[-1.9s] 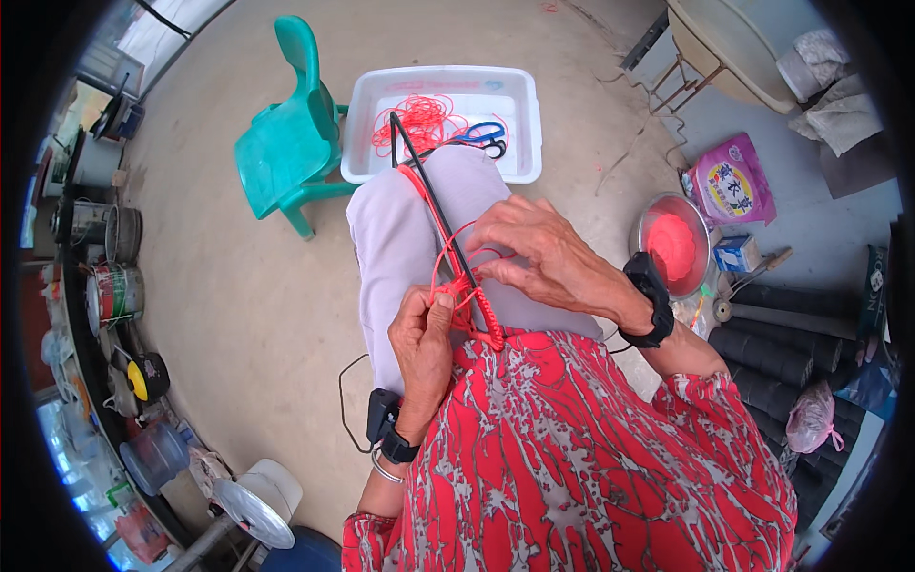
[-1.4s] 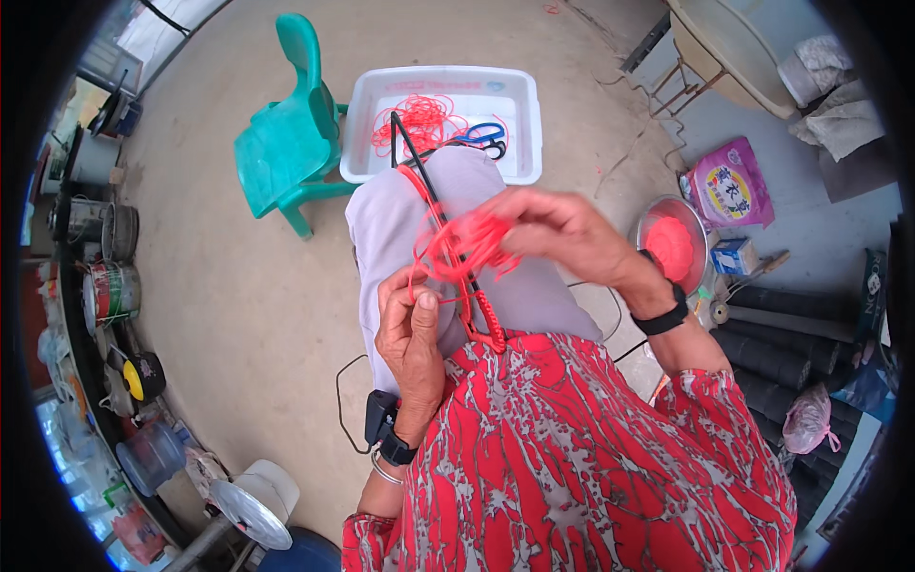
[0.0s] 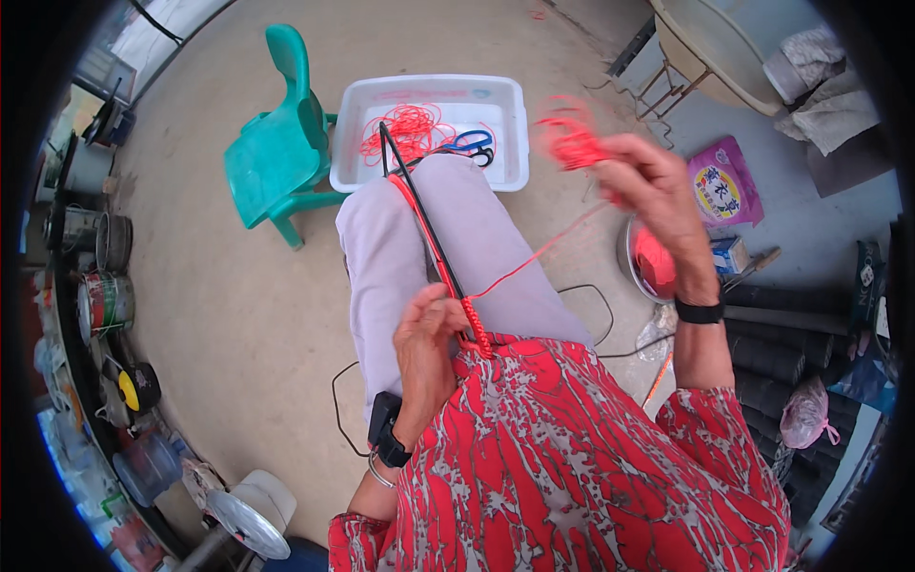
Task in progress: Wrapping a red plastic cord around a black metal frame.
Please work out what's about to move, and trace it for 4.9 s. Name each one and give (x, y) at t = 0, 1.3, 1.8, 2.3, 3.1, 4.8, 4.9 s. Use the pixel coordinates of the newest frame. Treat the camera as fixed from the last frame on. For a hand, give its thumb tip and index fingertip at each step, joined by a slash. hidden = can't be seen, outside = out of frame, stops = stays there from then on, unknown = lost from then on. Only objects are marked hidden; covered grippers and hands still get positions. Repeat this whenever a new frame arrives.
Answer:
black metal frame partly wrapped in red cord: (433, 240) (436, 242) (438, 241) (427, 213) (484, 319) (430, 238) (430, 238)
bundle of red plastic cord: (576, 144) (444, 288) (503, 230) (467, 323) (376, 121) (485, 292) (478, 285)
left hand: (433, 300)/(445, 290) (455, 301)/(465, 303) (452, 300)/(454, 289) (474, 318)/(474, 295) (459, 279)/(458, 279) (433, 282)/(440, 286) (432, 282)/(440, 286)
right hand: (600, 169)/(590, 162) (480, 303)/(471, 291) (527, 238)/(518, 226) (504, 373)/(498, 401) (410, 136)/(385, 188) (516, 280)/(524, 274) (509, 278)/(517, 272)

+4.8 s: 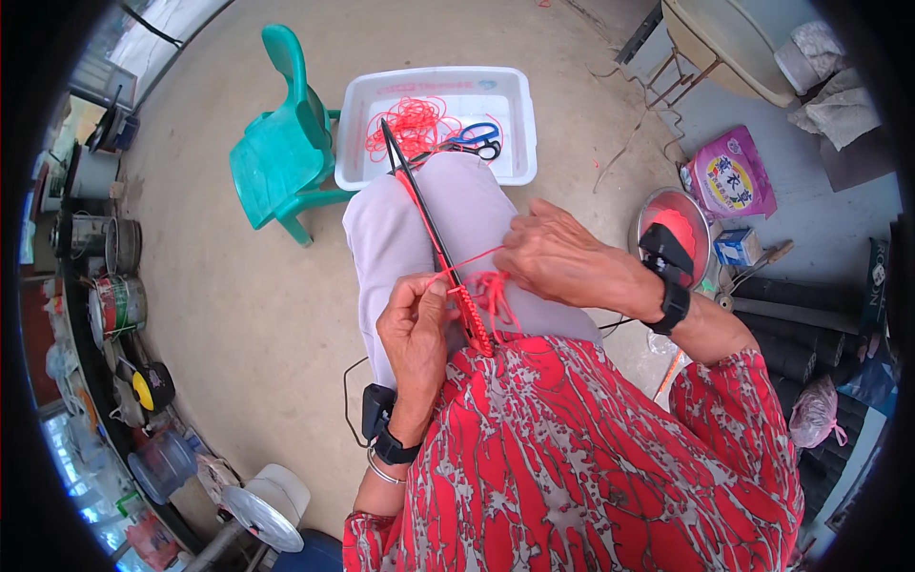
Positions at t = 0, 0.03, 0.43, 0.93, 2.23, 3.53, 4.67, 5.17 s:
black metal frame partly wrapped in red cord: (435, 239) (434, 239) (438, 238) (434, 237) (433, 235) (419, 224) (431, 239) (427, 241)
bundle of red plastic cord: (492, 290) (485, 283) (469, 273) (453, 279) (593, 284) (421, 255) (452, 287) (451, 288)
left hand: (438, 282)/(446, 286) (438, 282)/(446, 286) (445, 288)/(451, 294) (437, 289)/(441, 296) (438, 273)/(473, 257) (406, 268)/(411, 263) (448, 293)/(461, 290) (459, 300)/(473, 301)
right hand: (523, 278)/(530, 272) (516, 275)/(524, 270) (472, 282)/(478, 277) (475, 277)/(467, 258) (631, 287)/(611, 279) (450, 256)/(443, 233) (485, 276)/(486, 276) (486, 294)/(468, 288)

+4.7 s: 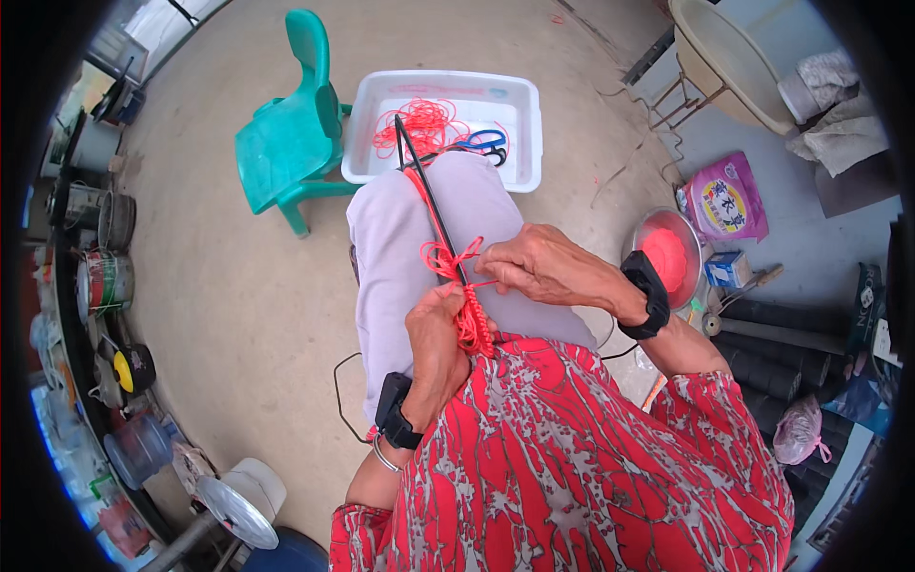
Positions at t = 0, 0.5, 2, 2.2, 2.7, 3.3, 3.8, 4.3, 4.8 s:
black metal frame partly wrapped in red cord: (443, 233) (439, 234) (439, 233) (441, 226) (443, 234) (476, 204) (493, 190) (536, 187) (540, 194)
bundle of red plastic cord: (457, 283) (457, 285) (478, 248) (456, 302) (563, 153) (638, 144) (517, 186) (551, 205) (531, 204)
left hand: (452, 290)/(465, 288) (462, 298)/(476, 300) (483, 303)/(484, 286) (474, 306)/(475, 284) (462, 285)/(489, 283) (496, 244)/(528, 243) (523, 253)/(546, 254) (559, 268)/(579, 279) (566, 286)/(578, 298)
right hand: (493, 273)/(493, 274) (492, 292)/(475, 285) (504, 260)/(460, 262) (483, 308)/(462, 322) (585, 166)/(556, 176) (656, 151)/(644, 161) (524, 169)/(526, 191) (532, 207)/(522, 209) (532, 208)/(518, 209)

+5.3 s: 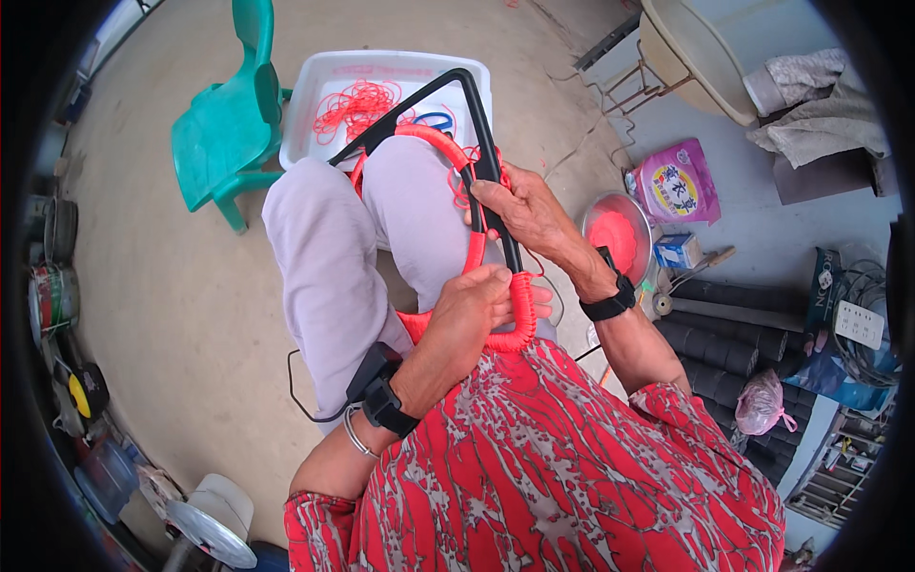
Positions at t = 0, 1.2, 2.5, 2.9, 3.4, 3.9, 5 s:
black metal frame partly wrapped in red cord: (489, 169) (428, 222) (458, 188) (458, 188) (458, 188) (458, 188) (469, 189)
bundle of red plastic cord: (483, 179) (480, 159) (439, 269) (440, 268) (442, 258) (415, 245) (485, 261)
left hand: (508, 266)/(530, 280) (443, 302)/(464, 300) (435, 259)/(431, 236) (423, 270)/(427, 268) (429, 273)/(433, 272) (388, 254)/(388, 244) (469, 261)/(475, 254)
right hand: (482, 181)/(471, 193) (514, 171)/(508, 192) (462, 257)/(462, 240) (508, 229)/(510, 214) (544, 243)/(540, 224) (502, 247)/(489, 235) (507, 249)/(494, 234)

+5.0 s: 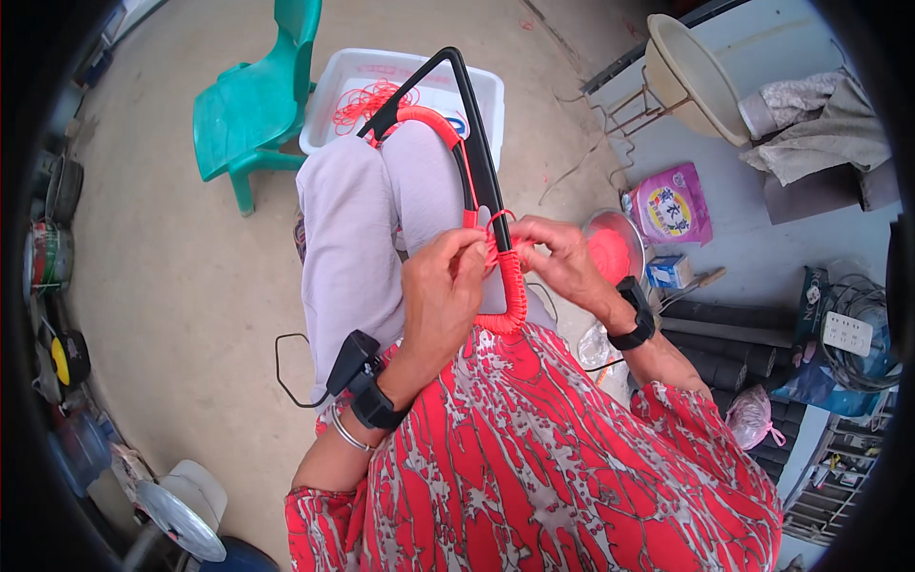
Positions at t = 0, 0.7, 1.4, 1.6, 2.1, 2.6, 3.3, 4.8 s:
black metal frame partly wrapped in red cord: (486, 179) (515, 175) (510, 178) (511, 175) (504, 173) (498, 178) (443, 189) (415, 200)
bundle of red plastic cord: (495, 250) (538, 191) (535, 197) (536, 198) (636, 154) (674, 174) (605, 78) (248, 381)
left hand: (481, 246)/(486, 242) (537, 273)/(542, 284) (541, 277)/(544, 289) (540, 277)/(548, 278) (527, 267)/(544, 254) (532, 267)/(528, 245) (460, 286)/(465, 259) (443, 295)/(432, 268)
right hand: (516, 241)/(504, 227) (537, 202)/(522, 197) (533, 209)/(518, 200) (537, 207)/(521, 197) (643, 166)/(630, 149) (690, 179)/(686, 201) (636, 96)/(624, 139) (276, 419)/(270, 449)

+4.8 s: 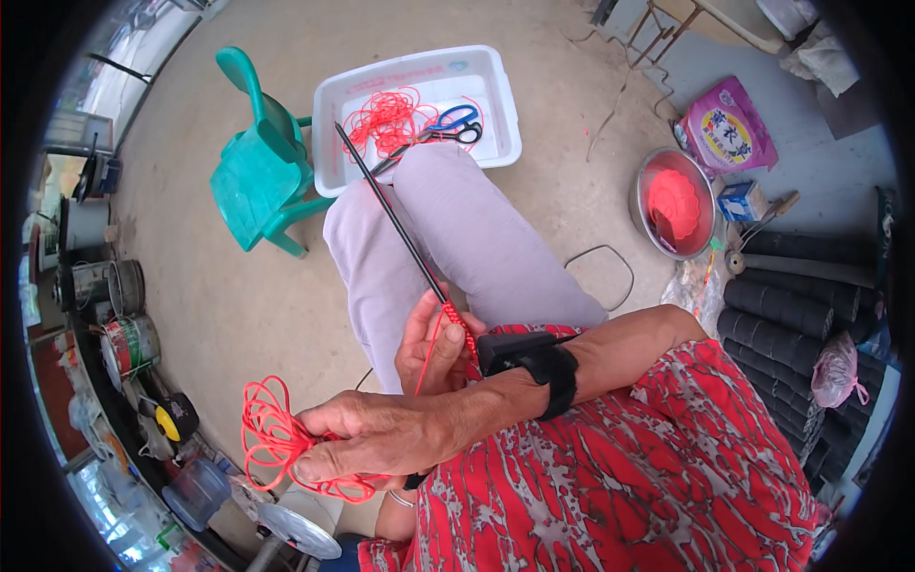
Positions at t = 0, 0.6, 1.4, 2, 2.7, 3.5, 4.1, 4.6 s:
black metal frame partly wrapped in red cord: (407, 243) (401, 225) (420, 226) (427, 225) (420, 230) (432, 219) (445, 213) (515, 168)
bundle of red plastic cord: (286, 436) (287, 311) (516, 140) (490, 264) (511, 178) (537, 171) (489, 226) (548, 175)
left hand: (460, 321)/(454, 290) (422, 309)/(443, 307) (413, 272)/(435, 275) (411, 270)/(437, 272) (469, 316)/(470, 300) (465, 279)/(466, 276) (484, 279)/(482, 269) (562, 270)/(561, 257)
right hand: (301, 461)/(310, 475) (300, 333)/(308, 334) (534, 135)/(528, 130) (498, 273)/(495, 261) (535, 169)/(528, 169) (548, 178)/(540, 167) (498, 229)/(491, 231) (532, 207)/(537, 199)

